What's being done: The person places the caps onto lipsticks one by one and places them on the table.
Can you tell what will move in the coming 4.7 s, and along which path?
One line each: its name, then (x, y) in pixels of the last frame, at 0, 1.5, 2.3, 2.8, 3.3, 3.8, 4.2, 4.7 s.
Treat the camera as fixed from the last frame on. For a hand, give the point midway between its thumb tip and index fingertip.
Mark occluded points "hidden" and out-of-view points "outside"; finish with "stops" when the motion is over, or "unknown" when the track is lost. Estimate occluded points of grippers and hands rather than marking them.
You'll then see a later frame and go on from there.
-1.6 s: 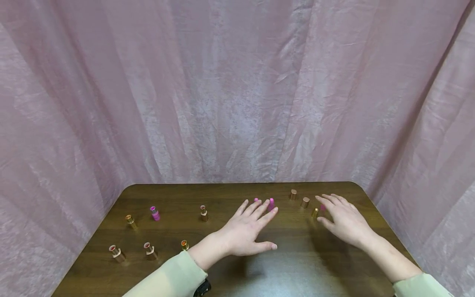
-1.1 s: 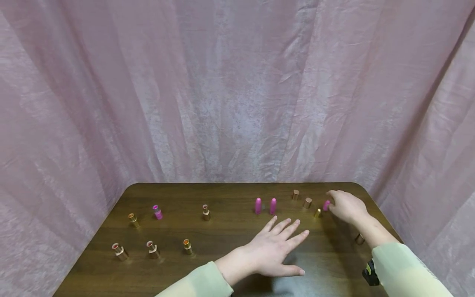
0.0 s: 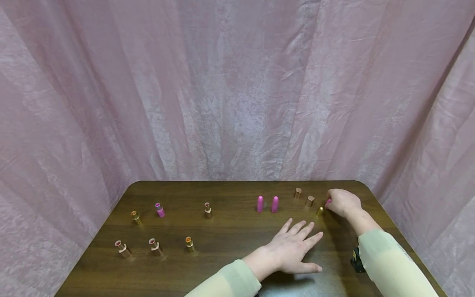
pink lipstick cap: (328, 202) (287, 234) (285, 238) (284, 240) (284, 243) (287, 243) stops
pink lipstick tube: (160, 210) (160, 210) (160, 210) (159, 209) (161, 204) (164, 200) (180, 189) (233, 211)
right hand: (325, 203) (284, 234) (281, 238) (280, 242) (280, 243) (282, 244) stops

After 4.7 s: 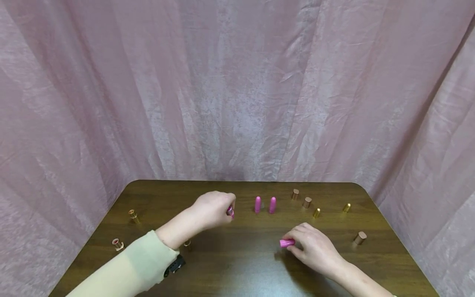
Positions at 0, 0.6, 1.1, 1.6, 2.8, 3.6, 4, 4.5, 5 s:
pink lipstick cap: (286, 243) (287, 246) (288, 247) (286, 243) (264, 244) (262, 245) (261, 244) (255, 218) (248, 198)
pink lipstick tube: (231, 211) (244, 245) (243, 245) (244, 241) (248, 245) (248, 245) (250, 245) (251, 225) (248, 205)
left hand: (227, 214) (239, 247) (242, 248) (239, 245) (246, 247) (249, 246) (251, 246) (250, 226) (245, 204)
right hand: (282, 243) (282, 246) (283, 248) (281, 245) (259, 246) (256, 246) (257, 244) (265, 230) (276, 233)

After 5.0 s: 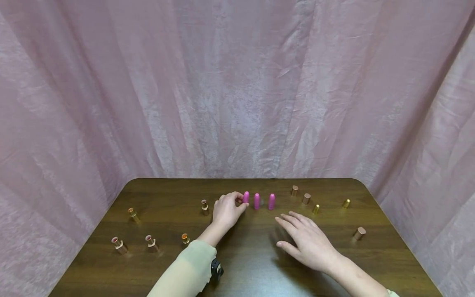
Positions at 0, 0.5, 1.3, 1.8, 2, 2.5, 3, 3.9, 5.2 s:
rose gold lipstick cap: (359, 233) (359, 233) (359, 233) (359, 233) (359, 233) (359, 233) (359, 233) (356, 226) (308, 231)
left hand: (244, 202) (242, 201) (240, 191) (247, 193) (252, 204) (274, 237) (309, 264) unknown
right hand: (275, 230) (276, 235) (278, 236) (290, 231) (299, 229) (332, 220) (348, 224) (347, 229) (305, 233)

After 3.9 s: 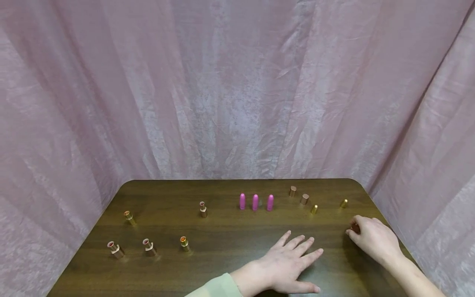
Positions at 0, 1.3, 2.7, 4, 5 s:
rose gold lipstick cap: (355, 227) (309, 233) (298, 239) (290, 235) (263, 237)
rose gold lipstick tube: (116, 249) (116, 249) (115, 249) (217, 230) (248, 237)
right hand: (345, 229) (305, 234) (293, 241) (286, 237) (260, 239)

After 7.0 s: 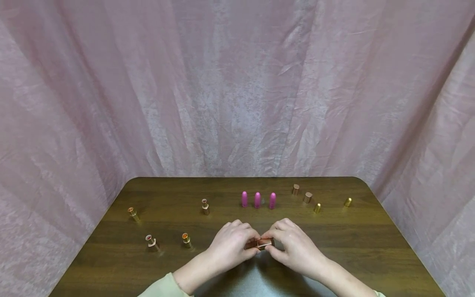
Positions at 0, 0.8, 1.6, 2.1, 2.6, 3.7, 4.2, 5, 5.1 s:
rose gold lipstick cap: (265, 243) (273, 215) (276, 210) stops
rose gold lipstick tube: (254, 243) (269, 219) (276, 217) stops
left hand: (257, 245) (270, 219) (273, 215) (268, 212) (284, 235) unknown
right hand: (261, 242) (293, 234) (299, 240) (303, 235) (312, 206) (304, 199) (304, 199) (310, 197) (309, 199)

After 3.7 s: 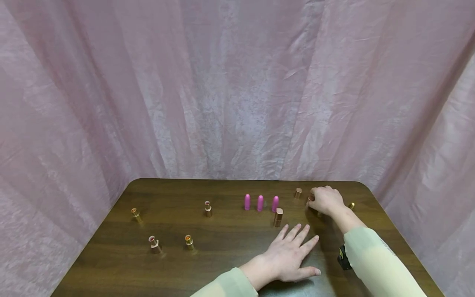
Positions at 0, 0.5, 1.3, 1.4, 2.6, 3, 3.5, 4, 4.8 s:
rose gold lipstick cap: (310, 200) (309, 199) (317, 201) (317, 202) (293, 240) (293, 245) (292, 247) (293, 244) (292, 238)
rose gold lipstick tube: (155, 244) (155, 244) (155, 244) (155, 244) (155, 244) (155, 244) (153, 242) (164, 230) (212, 231)
right hand: (306, 202) (306, 202) (313, 200) (312, 202) (289, 241) (288, 246) (287, 247) (288, 245) (287, 240)

